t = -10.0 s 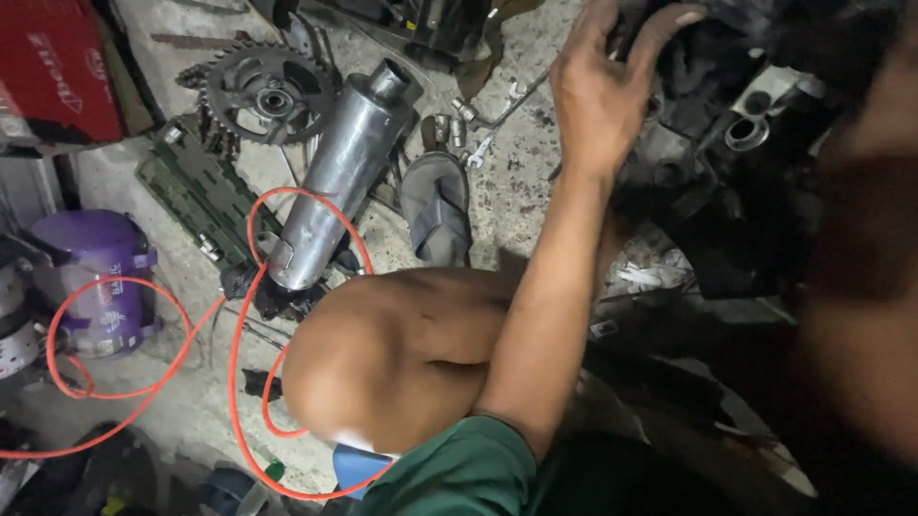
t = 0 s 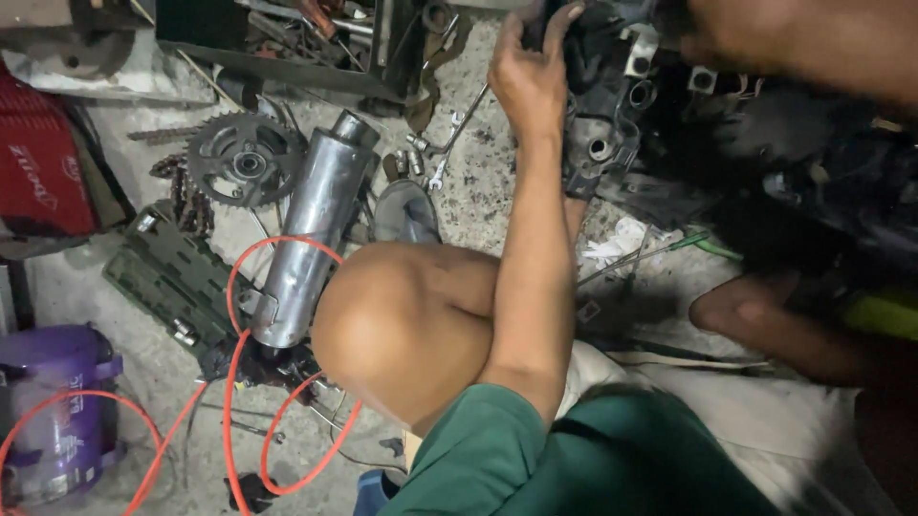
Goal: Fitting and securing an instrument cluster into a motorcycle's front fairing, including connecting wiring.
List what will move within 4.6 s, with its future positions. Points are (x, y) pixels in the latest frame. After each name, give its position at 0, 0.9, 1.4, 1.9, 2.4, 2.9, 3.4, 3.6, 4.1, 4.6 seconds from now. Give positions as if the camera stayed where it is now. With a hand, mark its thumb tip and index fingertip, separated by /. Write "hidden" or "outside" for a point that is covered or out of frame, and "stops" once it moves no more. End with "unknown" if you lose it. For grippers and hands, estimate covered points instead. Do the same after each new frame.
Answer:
black motorcycle front fairing with instrument cluster: (624, 93) (605, 93) (609, 99) (611, 92) (604, 88) (641, 94) (625, 76) (623, 73) (633, 70) (654, 96)
long screwdriver with black and yellow handle: hidden hidden hidden hidden hidden (753, 17) outside outside outside outside
left hand: (568, 12)/(546, 15) (557, 17)/(534, 21) (558, 24)/(531, 27) (557, 24)/(530, 25) (558, 27)/(522, 19) (618, 98)/(616, 71) (568, 24)/(567, 31) (560, 22)/(559, 37) (570, 28)/(566, 34) (630, 181)/(618, 196)

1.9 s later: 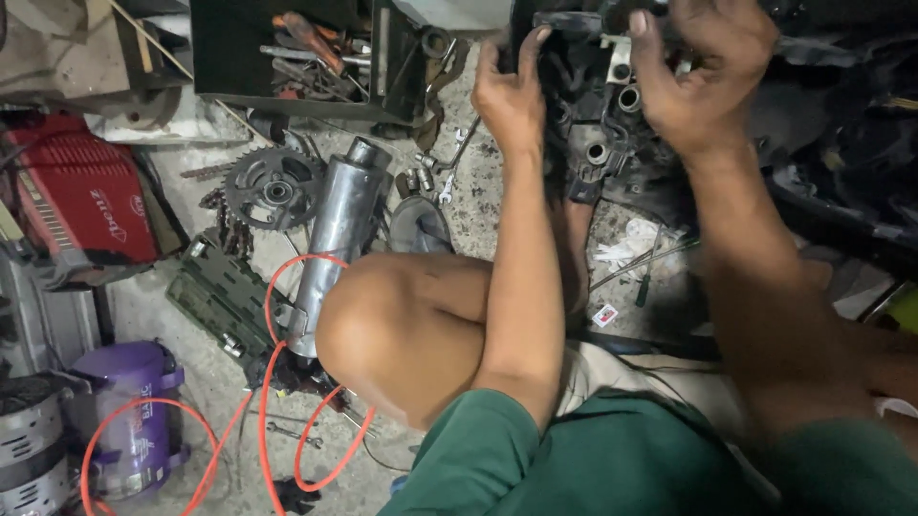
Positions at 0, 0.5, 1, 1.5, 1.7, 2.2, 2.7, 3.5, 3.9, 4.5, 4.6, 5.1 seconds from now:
black motorcycle front fairing with instrument cluster: (605, 93) (597, 90) (640, 92) (634, 74) (631, 72) (640, 67) (656, 92) (656, 92) (649, 101) (651, 100) (652, 99) (602, 100)
long screwdriver with black and yellow handle: hidden hidden (704, 14) outside outside outside outside outside (838, 170) (858, 159) (857, 153) (852, 150)
left hand: (540, 35)/(519, 37) (541, 38)/(509, 34) (614, 98)/(609, 73) (569, 30)/(570, 36) (560, 29)/(561, 43) (570, 34)/(566, 39) (634, 179)/(625, 195) (650, 177)/(589, 178) (628, 189)/(583, 171) (626, 192)/(588, 179) (644, 190)/(613, 180) (632, 159)/(637, 155)
right hand: (636, 22)/(658, 34) (611, 28)/outside (673, 41)/outside outside outside outside outside outside (829, 114)/(865, 92) (848, 109)/(883, 94) (847, 107)/(880, 97) (834, 109)/(867, 92)

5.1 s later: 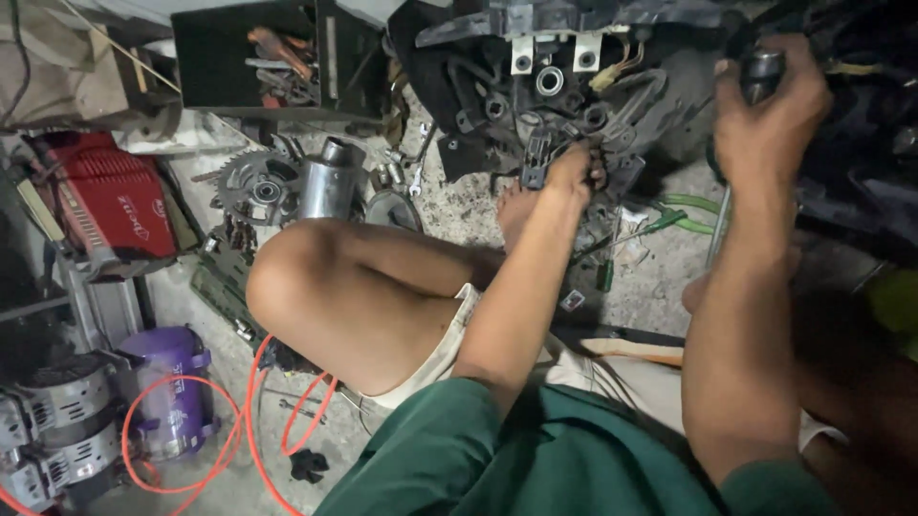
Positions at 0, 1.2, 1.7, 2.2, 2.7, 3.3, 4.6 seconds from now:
black motorcycle front fairing with instrument cluster: (556, 86) (571, 80) (554, 90) (554, 90) (554, 74) (537, 78) (548, 84)
long screwdriver with black and yellow handle: (749, 115) (833, 113) (699, 41) (682, 17) outside outside outside
left hand: (593, 143)/(598, 138) (583, 39)/outside (579, 46)/outside (578, 31)/outside (549, 26)/outside (552, 20)/outside (560, 26)/outside
right hand: (727, 73)/(752, 52) outside/(878, 43) (826, 17)/(746, 18) outside outside outside outside

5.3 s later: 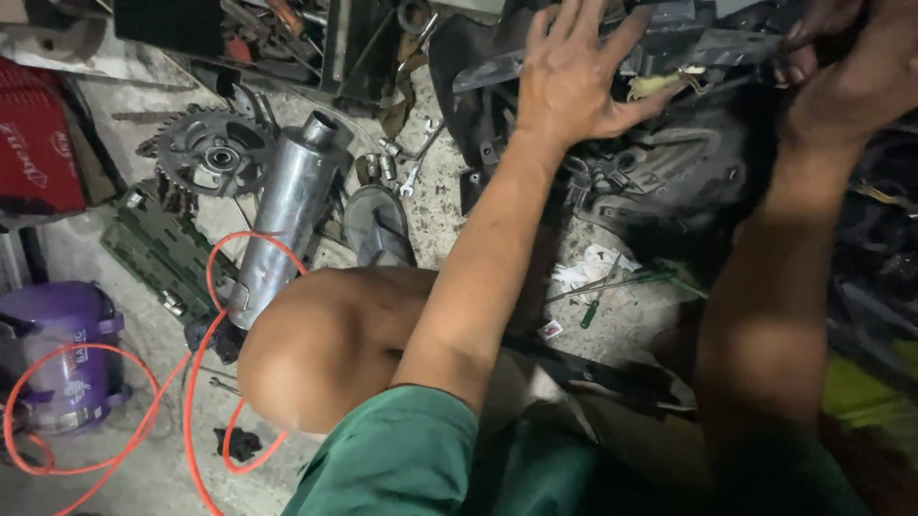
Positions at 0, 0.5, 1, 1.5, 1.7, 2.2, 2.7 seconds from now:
black motorcycle front fairing with instrument cluster: (624, 136) (629, 137) (620, 133) (639, 135) (643, 124) (635, 124) (638, 130)
long screwdriver with black and yellow handle: (810, 54) (819, 67) hidden hidden hidden hidden (855, 48)
left hand: (672, 87)/(646, 5) (671, 87)/(642, 10) (676, 81)/(646, 4) (687, 93)/(659, 13) (688, 88)/(669, 4) (691, 82)/outside (687, 91)/(665, 15)
right hand: outside/(827, 26) outside/(834, 19) outside/(807, 28) (827, 19)/(846, 0) outside outside outside/(815, 36)

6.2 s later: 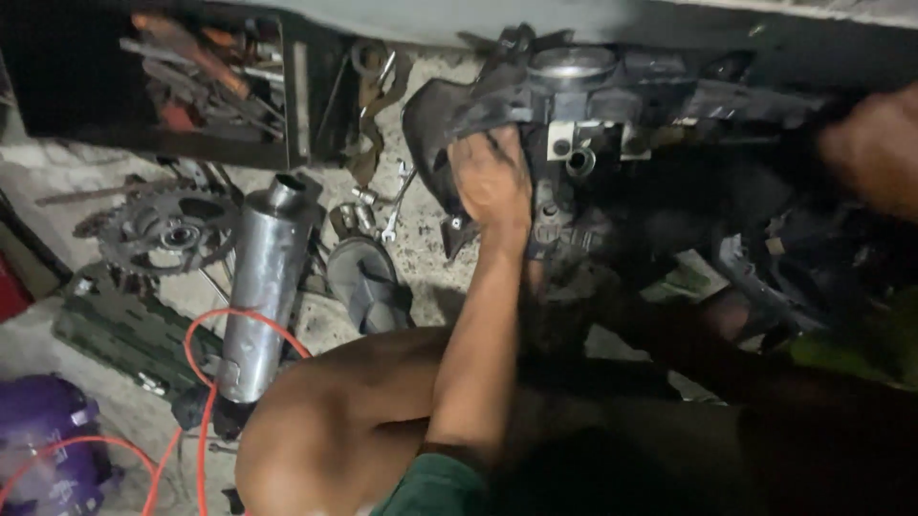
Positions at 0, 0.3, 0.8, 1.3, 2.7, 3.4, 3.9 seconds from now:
black motorcycle front fairing with instrument cluster: (588, 151) (597, 154) (594, 171) (595, 162) (581, 207) (555, 199) (579, 244)
long screwdriver with black and yellow handle: (810, 132) (797, 133) (816, 115) (835, 141) (828, 223) (832, 223) (850, 197)
left hand: (503, 130)/(489, 123) (502, 128)/(489, 130) (497, 142)/(476, 139) (502, 132)/(476, 145) (719, 181)/(707, 99) (687, 76)/(617, 79) (674, 189)/(642, 160)
right hand: (850, 176)/(856, 184) (833, 154)/(825, 150) (785, 146)/(827, 106) (848, 128)/(826, 105) (762, 228)/(810, 211) (768, 209)/(820, 204) (808, 185)/(855, 171)

